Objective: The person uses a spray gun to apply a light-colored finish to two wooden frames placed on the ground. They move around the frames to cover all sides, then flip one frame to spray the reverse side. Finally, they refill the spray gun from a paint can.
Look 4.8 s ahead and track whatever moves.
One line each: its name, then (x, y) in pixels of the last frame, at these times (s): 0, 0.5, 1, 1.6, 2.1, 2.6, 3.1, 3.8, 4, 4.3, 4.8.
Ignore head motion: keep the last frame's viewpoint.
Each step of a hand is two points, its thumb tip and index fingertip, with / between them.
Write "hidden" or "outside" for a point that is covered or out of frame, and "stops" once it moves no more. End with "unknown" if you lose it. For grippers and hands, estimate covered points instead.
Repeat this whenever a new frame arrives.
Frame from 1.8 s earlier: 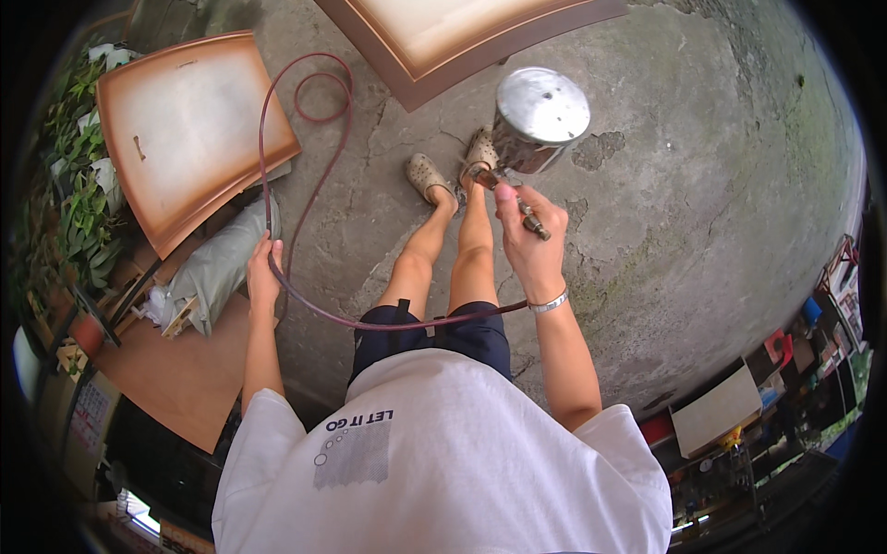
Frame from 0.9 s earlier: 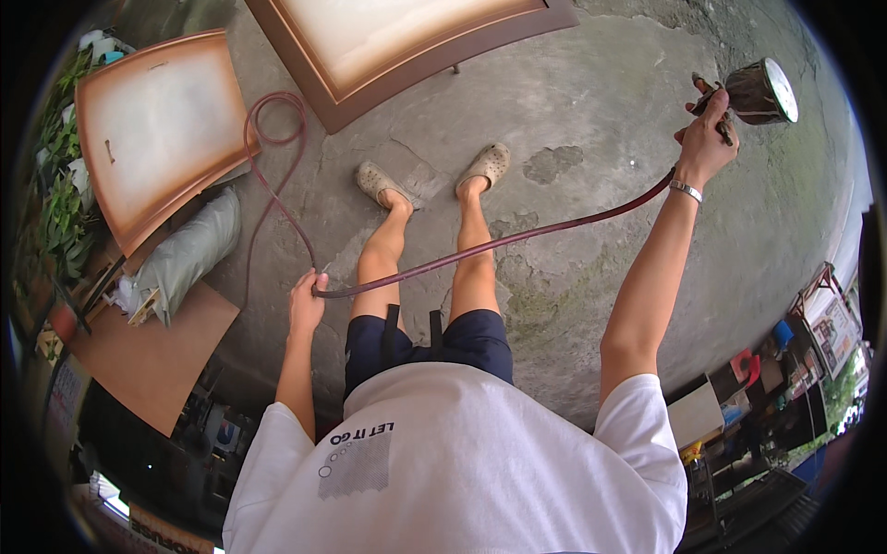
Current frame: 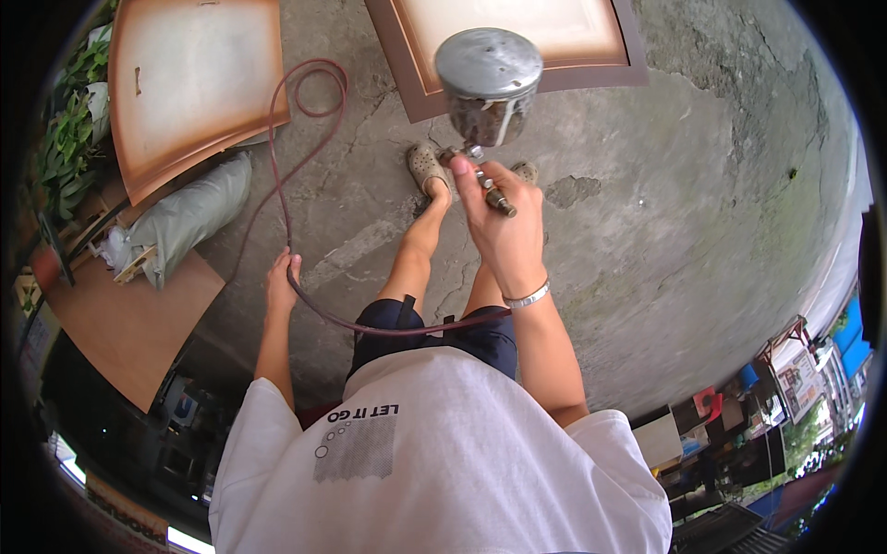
metal spray gun with paint cup: (484, 132) (773, 165) hidden hidden hidden outside (731, 47) hidden outside (740, 50) outside
red air hose: (297, 288) (425, 303) (612, 287) (676, 232) (717, 186) (693, 241) (679, 268) (714, 202) (698, 234) (678, 261) (697, 233)
left hand: (297, 255)/(293, 256) (391, 283)/(382, 285) (540, 282)/(538, 289) (618, 232)/(610, 239) (650, 214)/(641, 220) (637, 252)/(632, 256) (632, 266)/(626, 266) (653, 225)/(645, 229) (643, 245)/(635, 247) (630, 261)/(621, 262) (639, 244)/(628, 242)
right hand: (459, 165)/(477, 184) (767, 161)/(745, 157) unknown

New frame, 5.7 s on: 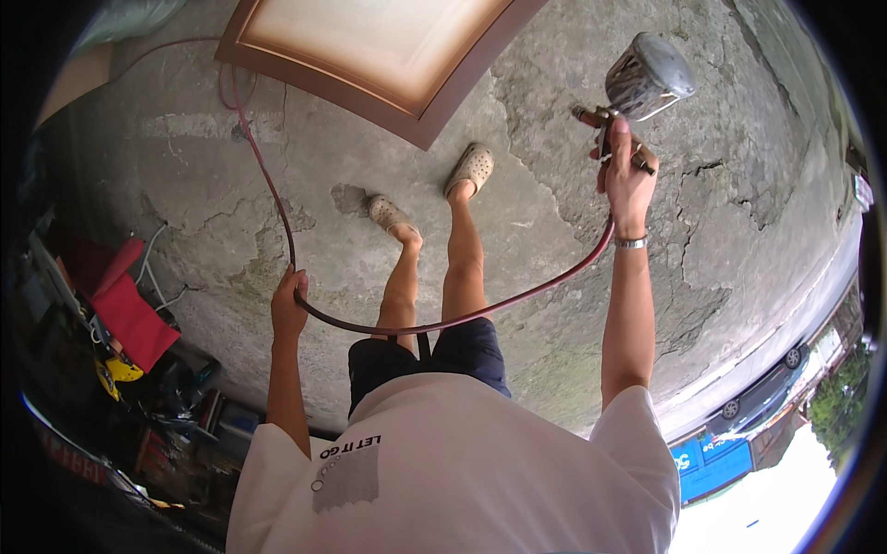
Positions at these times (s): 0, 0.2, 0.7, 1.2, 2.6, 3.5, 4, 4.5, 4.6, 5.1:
metal spray gun with paint cup: (632, 105) (546, 196) outside (745, 73) (284, 221) (333, 217) (280, 182) (175, 151) (222, 185) (376, 290)
red air hose: (301, 302) (289, 308) (299, 296) (253, 271) (97, 162) (92, 125) (91, 111) (84, 85) (84, 87) (92, 90)
left hand: (304, 279)/(302, 271) (294, 282)/(292, 274) (309, 275)/(305, 265) (283, 259)/(282, 255) (126, 135)/(130, 125) (126, 106)/(131, 94) (124, 96)/(128, 87) (116, 64)/(122, 56) (117, 67)/(123, 58) (128, 68)/(134, 60)
right hand: (620, 120)/(596, 134) (530, 222)/(528, 228) outside/(619, 37) (749, 82)/(708, 74) (258, 230)/(265, 224) (304, 205)/(316, 197) (253, 182)/(264, 179) (149, 163)/(160, 174) (195, 182)/(202, 191) (356, 270)/(354, 254)

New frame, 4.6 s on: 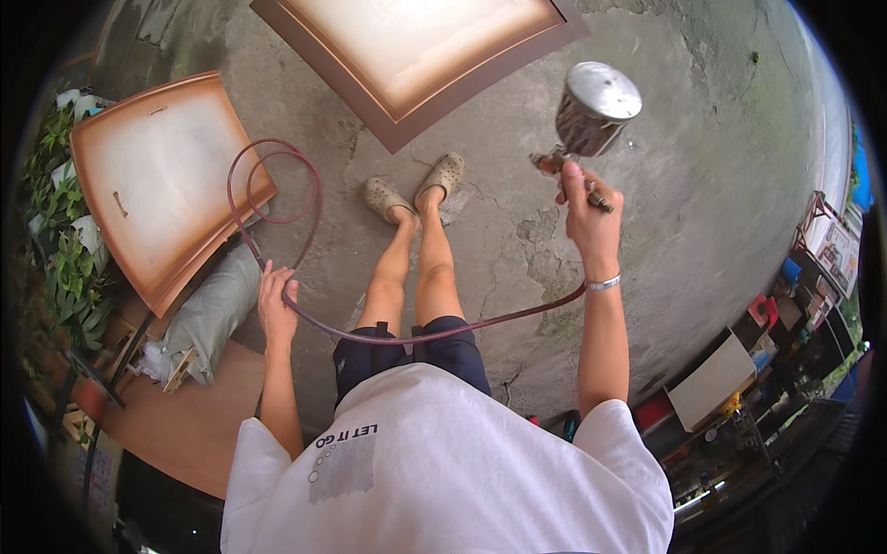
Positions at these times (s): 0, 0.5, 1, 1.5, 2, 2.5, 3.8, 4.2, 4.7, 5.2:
metal spray gun with paint cup: (583, 140) (715, 79) (699, 65) (564, 152) (346, 110) hidden hidden hidden hidden outside
red air hose: (291, 303) (306, 279) (302, 274) (263, 271) (262, 279) (245, 291) (175, 214) (150, 194) (154, 170) (147, 184)
left hand: (294, 281)/(290, 272) (315, 257)/(309, 251) (311, 252)/(308, 247) (269, 246)/(267, 241) (238, 253)/(238, 246) (210, 266)/(211, 258) (159, 177)/(163, 171) (138, 145)/(147, 142) (146, 116)/(156, 115) (140, 125)/(152, 128)
right hand: (565, 162)/(559, 183) (698, 80)/(676, 91) (677, 74)/(660, 97) (560, 180)/(549, 191) (388, 150)/(419, 160) outside outside outside outside outside

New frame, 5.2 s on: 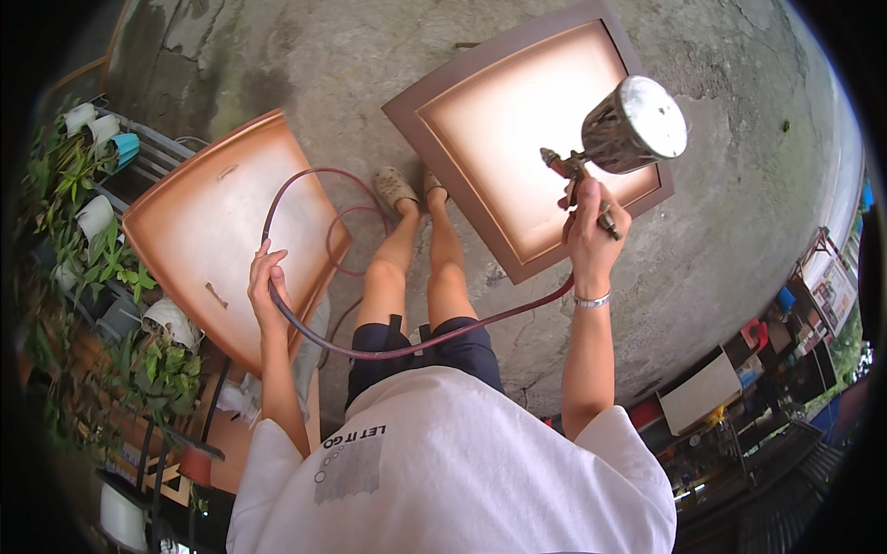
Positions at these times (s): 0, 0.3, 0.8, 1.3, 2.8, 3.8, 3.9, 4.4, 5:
metal spray gun with paint cup: (607, 148) (536, 185) (733, 109) (743, 377) outside (283, 519) stops
red air hose: (279, 302) (277, 303) (294, 294) (325, 315) (358, 476) (328, 462) stops
left hand: (275, 261)/(283, 254) (276, 261)/(285, 253) (299, 265)/(303, 258) (331, 307)/(328, 295) (366, 506)/(364, 497) (350, 468)/(349, 461) (349, 464)/(349, 457) (377, 416)/(378, 410) (428, 359)/(427, 358)
right hand: (586, 176)/(570, 190) (514, 217)/(517, 220) (713, 106)/(687, 104) (721, 352)/(691, 304) outside (296, 497)/(285, 499) (301, 495)/(290, 494) (464, 418)/(470, 406) (612, 352)/(606, 350)

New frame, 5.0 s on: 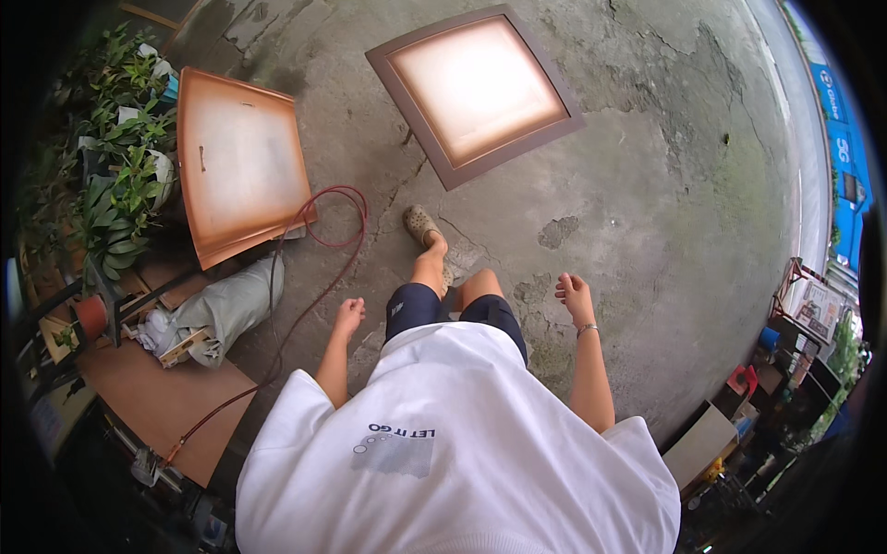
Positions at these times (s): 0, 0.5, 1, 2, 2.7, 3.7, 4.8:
dark brown frame with cream panel: (477, 90) (477, 90) (477, 94) (463, 83) (487, 451) (480, 531) (427, 512)
left hand: (362, 297)/(363, 304) (376, 164)/(379, 173) (375, 123)/(387, 139) (309, 157)/(358, 135) outside/(420, 532) outside/(500, 550) outside
right hand: (563, 271)/(558, 279) (604, 107)/(596, 119) (551, 54)/(541, 72) (546, 36)/(525, 60) (474, 65)/(417, 204) outside (77, 351)/(218, 365)

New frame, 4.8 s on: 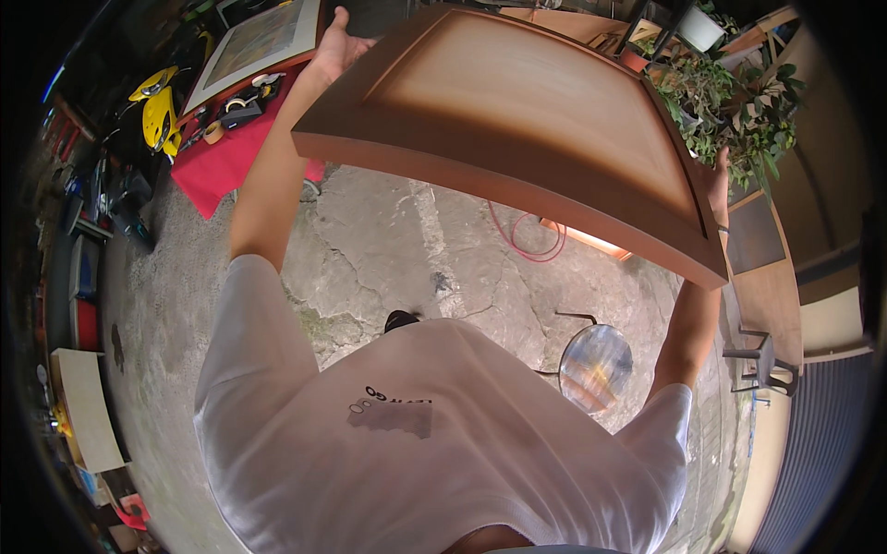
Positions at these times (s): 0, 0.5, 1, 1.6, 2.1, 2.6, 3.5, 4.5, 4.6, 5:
dark brown frame with cream panel: (534, 118) (581, 142) (637, 202) (653, 252) (618, 214) (590, 191) (487, 217) (573, 202) (571, 188) (546, 185)
left hand: (343, 7)/(399, 37) outside/(492, 15) (561, 18)/(578, 74) (622, 67)/(622, 129) (636, 35)/(625, 94) (646, 39)/(636, 104) (510, 155)/(497, 206) (616, 32)/(569, 93) outside/(572, 60) outside/(544, 40)
right hand: (723, 145)/(671, 148) (741, 223)/(690, 223) (753, 322)/(706, 313) (739, 387)/(693, 372) (668, 344)/(628, 320) (593, 277)/(558, 278) (512, 424)/(501, 430) (524, 287)/(494, 264) (530, 271)/(503, 245) (548, 279)/(527, 256)

